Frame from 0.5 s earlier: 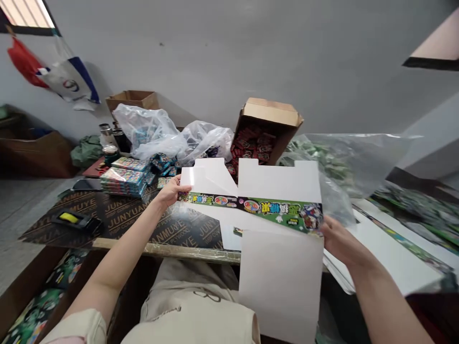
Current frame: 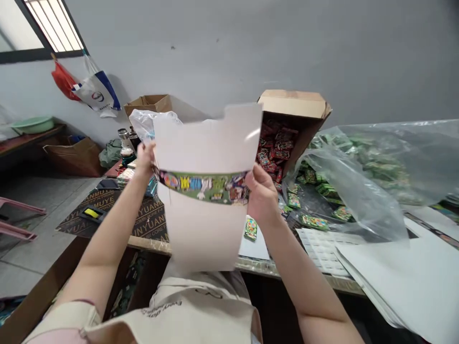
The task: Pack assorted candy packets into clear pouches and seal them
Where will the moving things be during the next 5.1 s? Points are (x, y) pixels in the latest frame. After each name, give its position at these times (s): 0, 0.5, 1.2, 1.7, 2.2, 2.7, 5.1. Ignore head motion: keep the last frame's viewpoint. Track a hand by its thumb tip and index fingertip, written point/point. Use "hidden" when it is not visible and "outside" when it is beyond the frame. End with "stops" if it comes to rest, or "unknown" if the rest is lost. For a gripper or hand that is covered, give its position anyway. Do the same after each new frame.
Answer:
green printed candy display box: (206, 186) (203, 195) (201, 231) (197, 232) (194, 232) (196, 238) (224, 203)
stack of multicolored candy packs: (125, 178) (125, 178) (125, 178) (125, 178) (125, 178) (125, 178) (150, 192)
right hand: (245, 172)/(233, 160) (243, 205)/(238, 187) (185, 223)/(195, 235) (253, 190)/(254, 185) (206, 209)/(203, 198) (198, 224)/(196, 206) (160, 190)/(163, 189)

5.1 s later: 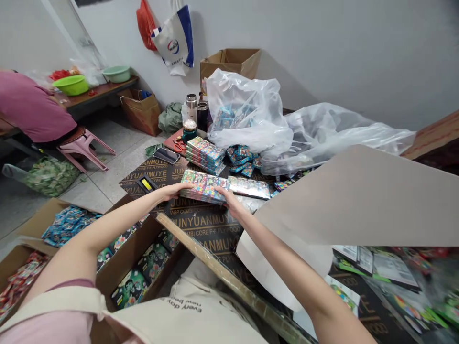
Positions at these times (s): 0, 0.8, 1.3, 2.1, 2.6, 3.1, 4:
stack of multicolored candy packs: (204, 186) (206, 203) (284, 248) (270, 259) stops
stack of multicolored candy packs: (205, 155) (205, 155) (205, 155) (205, 155) (210, 158) (204, 170) (206, 210)
left hand: (191, 187)/(190, 188) (194, 223)/(195, 188) (250, 228)/(249, 221) unknown
right hand: (217, 190)/(218, 187) (208, 223)/(200, 191) (285, 278)/(301, 231) (231, 179)/(229, 173) (220, 155)/(220, 162) (211, 169)/(220, 165) (213, 229)/(210, 194)

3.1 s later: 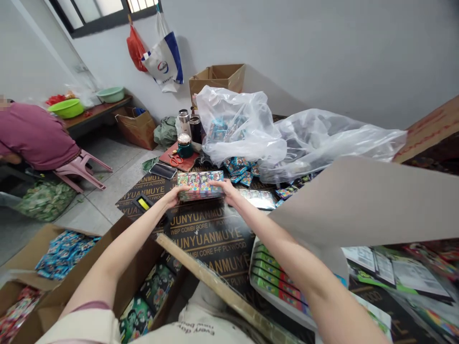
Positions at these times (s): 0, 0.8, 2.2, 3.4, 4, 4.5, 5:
green printed candy display box: (308, 258) (308, 258) (297, 273) (300, 279) (286, 261) (290, 262) (285, 295)
stack of multicolored candy packs: (280, 278) (280, 278) (293, 317) (297, 328) (284, 292) (284, 288) hidden
stack of multicolored candy packs: (201, 185) (206, 227) (318, 257) (298, 268) (288, 250) (292, 249) hidden
left hand: (191, 188)/(192, 189) (196, 255)/(193, 206) (295, 336)/(317, 293) (288, 272)/(290, 246) (248, 231)/(257, 222) (242, 197)/(246, 186) (254, 334)/(276, 286)
right hand: (208, 183)/(216, 178) (215, 249)/(209, 210) (313, 277)/(326, 232) (303, 276)/(304, 247) (353, 271)/(329, 241) (409, 329)/(389, 285) outside

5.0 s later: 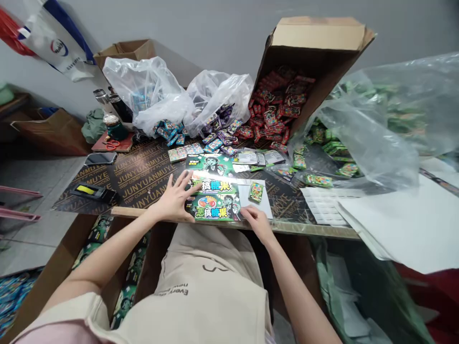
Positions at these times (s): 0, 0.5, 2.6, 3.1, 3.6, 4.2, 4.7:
green printed candy display box: (213, 191) (211, 179) (211, 177) (209, 189) (200, 186) stops
left hand: (195, 216)/(201, 184) (190, 197)/(195, 177) (205, 193)/(204, 175) (193, 200)/(176, 182) (149, 198)/(147, 191) (104, 195)/(102, 196) (104, 195)/(102, 195)
right hand: (243, 210)/(240, 213) (232, 197)/(234, 204) (227, 191)/(225, 177) unknown

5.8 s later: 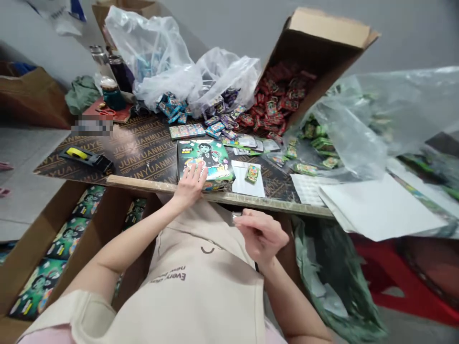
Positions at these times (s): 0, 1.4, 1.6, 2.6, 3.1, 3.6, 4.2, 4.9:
piece of clear tape: (235, 219) (230, 204) (230, 205) (232, 219) (223, 208) (210, 189) (207, 189) hidden
left hand: (203, 192)/(208, 169) (207, 189)/(210, 179) (218, 205)/(220, 211) (222, 204)/(227, 222) (221, 203)/(218, 204) (206, 186)/(206, 186) (201, 187)/(209, 169) (205, 186)/(205, 170)
right hand: (234, 217)/(230, 217) (234, 204)/(232, 205) (237, 207)/(236, 208) (234, 218)/(235, 225) (222, 210)/(224, 216) (210, 187)/(210, 195) (207, 187)/(207, 194) (232, 171)/(229, 163)

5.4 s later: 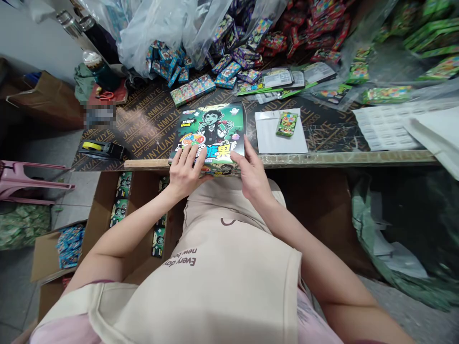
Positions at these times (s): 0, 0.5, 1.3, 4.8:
green printed candy display box: (210, 137) (211, 139) (115, 234) hidden
left hand: (214, 176)/(206, 151) (212, 171)/(207, 153) (106, 247)/(103, 254) (251, 61)/(226, 62)
right hand: (231, 151)/(243, 131) (233, 152)/(242, 132) (168, 197)/(158, 190) (278, 84)/(266, 73)

